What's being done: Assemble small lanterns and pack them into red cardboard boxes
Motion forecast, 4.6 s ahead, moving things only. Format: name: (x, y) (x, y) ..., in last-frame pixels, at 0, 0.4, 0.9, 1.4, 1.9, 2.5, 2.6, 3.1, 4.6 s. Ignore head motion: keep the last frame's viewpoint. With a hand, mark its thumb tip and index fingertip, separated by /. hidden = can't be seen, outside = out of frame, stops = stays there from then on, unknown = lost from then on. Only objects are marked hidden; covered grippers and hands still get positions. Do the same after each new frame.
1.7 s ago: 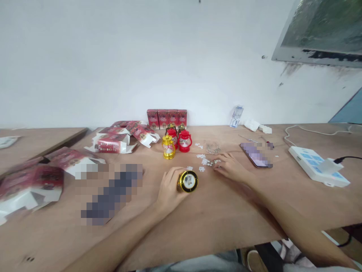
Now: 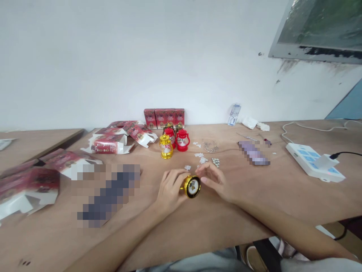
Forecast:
gold mini lantern: (191, 186) (182, 177) (184, 179) (187, 183) (188, 185) (188, 184) (188, 184) (189, 186) (182, 177)
small white battery cover: hidden (200, 168) (198, 170) (192, 183) (192, 184) (192, 184) (192, 184) (192, 186) (182, 177)
left hand: (191, 187)/(190, 177) (186, 181)/(182, 169) (189, 183)/(185, 170) (190, 183)/(187, 175) (191, 185)/(188, 178) (187, 184)/(187, 176) (187, 185)/(187, 176) (189, 186)/(189, 177) (179, 182)/(180, 177)
right hand: (201, 180)/(200, 174) (206, 169)/(201, 162) (201, 172)/(202, 174) (199, 188)/(194, 190) (198, 191)/(192, 193) (197, 191)/(196, 191) (197, 190)/(196, 190) (196, 190)/(196, 184) (213, 163)/(211, 160)

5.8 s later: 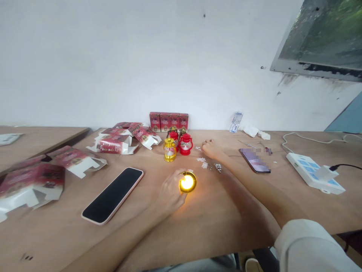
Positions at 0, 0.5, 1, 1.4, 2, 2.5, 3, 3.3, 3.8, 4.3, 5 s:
small white battery cover: (188, 181) (188, 181) (191, 185) (192, 186) hidden hidden hidden hidden (191, 187) stops
left hand: (182, 188)/(187, 180) (181, 188)/(186, 180) (184, 186)/(190, 181) (183, 187)/(191, 183) (179, 186)/(190, 184) (180, 184)/(190, 184) (184, 186)/(190, 190) (183, 185)/(190, 185) (192, 187)/(191, 176) (191, 186)/(191, 182) (190, 185)/(191, 180)
right hand: (202, 150)/(203, 151) (204, 152)/(202, 154) (196, 184)/(195, 183) (196, 185)/(196, 185) (196, 188)/(196, 191) (196, 190)/(195, 192) (196, 188)/(194, 191) (198, 188)/(195, 190) (199, 188)/(196, 190) (196, 191)/(196, 193) (196, 191)/(195, 190)

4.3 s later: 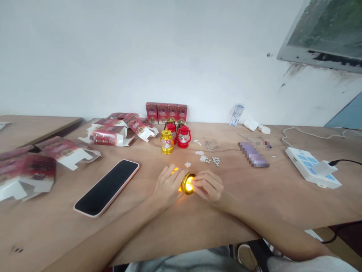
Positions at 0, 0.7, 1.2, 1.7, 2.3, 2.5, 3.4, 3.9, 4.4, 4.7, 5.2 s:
gold mini lantern: (186, 181) (184, 181) (184, 182) (182, 183) (182, 182) (182, 182) (172, 164) (171, 158) (173, 158) (175, 160) (177, 161)
thin wire lantern handle: hidden hidden hidden hidden hidden hidden hidden (225, 146) (198, 156) (194, 160) (195, 161)
small white battery cover: (189, 184) (188, 182) (189, 185) hidden hidden hidden (170, 162) hidden hidden hidden hidden
left hand: (187, 180)/(188, 175) (187, 178)/(187, 174) (188, 179)/(189, 174) (188, 179)/(190, 176) (186, 178)/(190, 176) (188, 179)/(190, 176) (181, 165)/(171, 156) (166, 151)/(166, 154) (166, 154)/(169, 154) (169, 154)/(171, 154) (172, 154)/(174, 156)
right hand: (193, 185)/(193, 187) (193, 185)/(191, 184) (191, 185)/(193, 185) (190, 192)/(199, 187) (190, 190)/(199, 186) (190, 192)/(199, 186) (216, 152)/(212, 153) (230, 141)/(228, 140) (207, 154)/(207, 155) (204, 158)/(204, 160) (204, 158)/(204, 159)

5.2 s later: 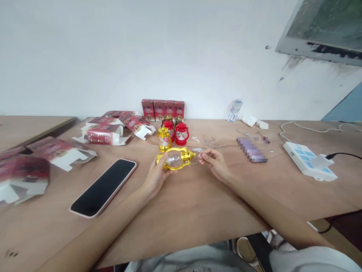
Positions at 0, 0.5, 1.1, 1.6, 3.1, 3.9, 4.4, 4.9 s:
gold mini lantern: (175, 159) (176, 159) (179, 163) (180, 164) (176, 155) (192, 165) (203, 159) (202, 158)
red cardboard box: (102, 134) (102, 134) (102, 134) (102, 134) hidden hidden (102, 135) (133, 118)
thin wire lantern handle: (193, 158) (194, 158) (196, 161) (196, 162) (193, 156) (205, 171) hidden hidden
left hand: (170, 152)/(171, 153) (171, 153)/(172, 155) (175, 155)/(174, 158) (177, 158)/(173, 157) (178, 160)/(167, 154) (185, 172)/(182, 159) (130, 146)/(122, 143) (87, 85)/(87, 88)
right hand: (202, 155)/(202, 156) (202, 155)/(202, 156) (198, 158)/(200, 159) (196, 160)/(199, 162) (199, 163)/(199, 165) (190, 176)/(207, 152) (198, 161)/(199, 147) (181, 201)/(175, 208)

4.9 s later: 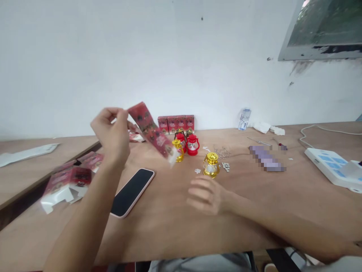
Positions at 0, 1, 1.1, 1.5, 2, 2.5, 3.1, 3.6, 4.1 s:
red cardboard box: (153, 134) (180, 107) (181, 114) (183, 113) (181, 111) (174, 122) (177, 127) (185, 128) (188, 129)
left hand: (125, 116)/(125, 117) (145, 108)/(142, 111) (149, 111)/(145, 114) (148, 117)/(146, 122) (146, 122)/(142, 123) (146, 123)/(145, 120) (187, 135)/(191, 115) (190, 135)/(205, 127) (191, 140)/(199, 131)
right hand: (194, 205)/(188, 211) (142, 224)/(148, 222) (160, 194)/(160, 187) (211, 123)/(219, 107) (209, 114)/(213, 111) (206, 120)/(198, 122) (202, 125)/(195, 123) (204, 120)/(195, 122) (201, 133)/(196, 117)

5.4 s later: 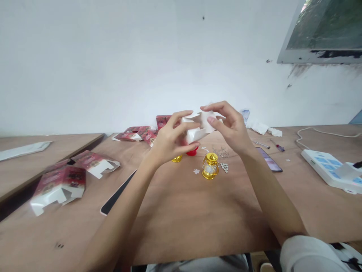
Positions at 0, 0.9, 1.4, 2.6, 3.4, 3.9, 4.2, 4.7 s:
red cardboard box: (191, 127) (186, 131) (194, 130) (199, 137) (191, 126) (189, 132) (181, 171) (176, 182)
left hand: (198, 142)/(200, 127) (191, 133)/(183, 126) (202, 149)/(195, 124) (203, 152)/(218, 136) (191, 142)/(198, 126) (188, 128)/(183, 112) (185, 173)/(184, 161) (191, 189)/(193, 179)
right hand: (207, 120)/(201, 112) (203, 126)/(189, 113) (213, 115)/(205, 107) (210, 132)/(202, 129) (206, 134)/(201, 115) (207, 122)/(205, 114) (193, 167)/(195, 164) (195, 186)/(196, 176)

